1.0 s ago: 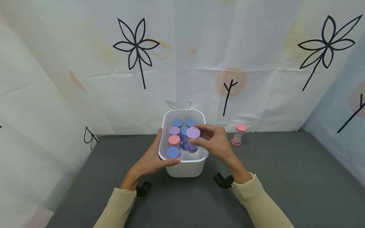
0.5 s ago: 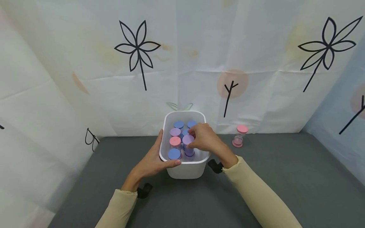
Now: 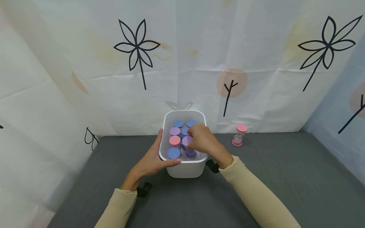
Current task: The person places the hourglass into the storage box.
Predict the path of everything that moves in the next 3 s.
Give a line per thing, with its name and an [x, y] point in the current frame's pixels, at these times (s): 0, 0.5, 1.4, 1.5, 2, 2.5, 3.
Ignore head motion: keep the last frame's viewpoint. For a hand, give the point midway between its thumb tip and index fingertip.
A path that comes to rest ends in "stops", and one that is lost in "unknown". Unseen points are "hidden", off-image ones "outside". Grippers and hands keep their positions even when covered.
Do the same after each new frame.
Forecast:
pink hourglass: [240, 136] [240, 136] [240, 136] [240, 136] [239, 135] [238, 129] [207, 132]
right hand: [186, 142] [187, 137] [245, 119] [246, 121] [241, 129] [239, 122] [209, 126]

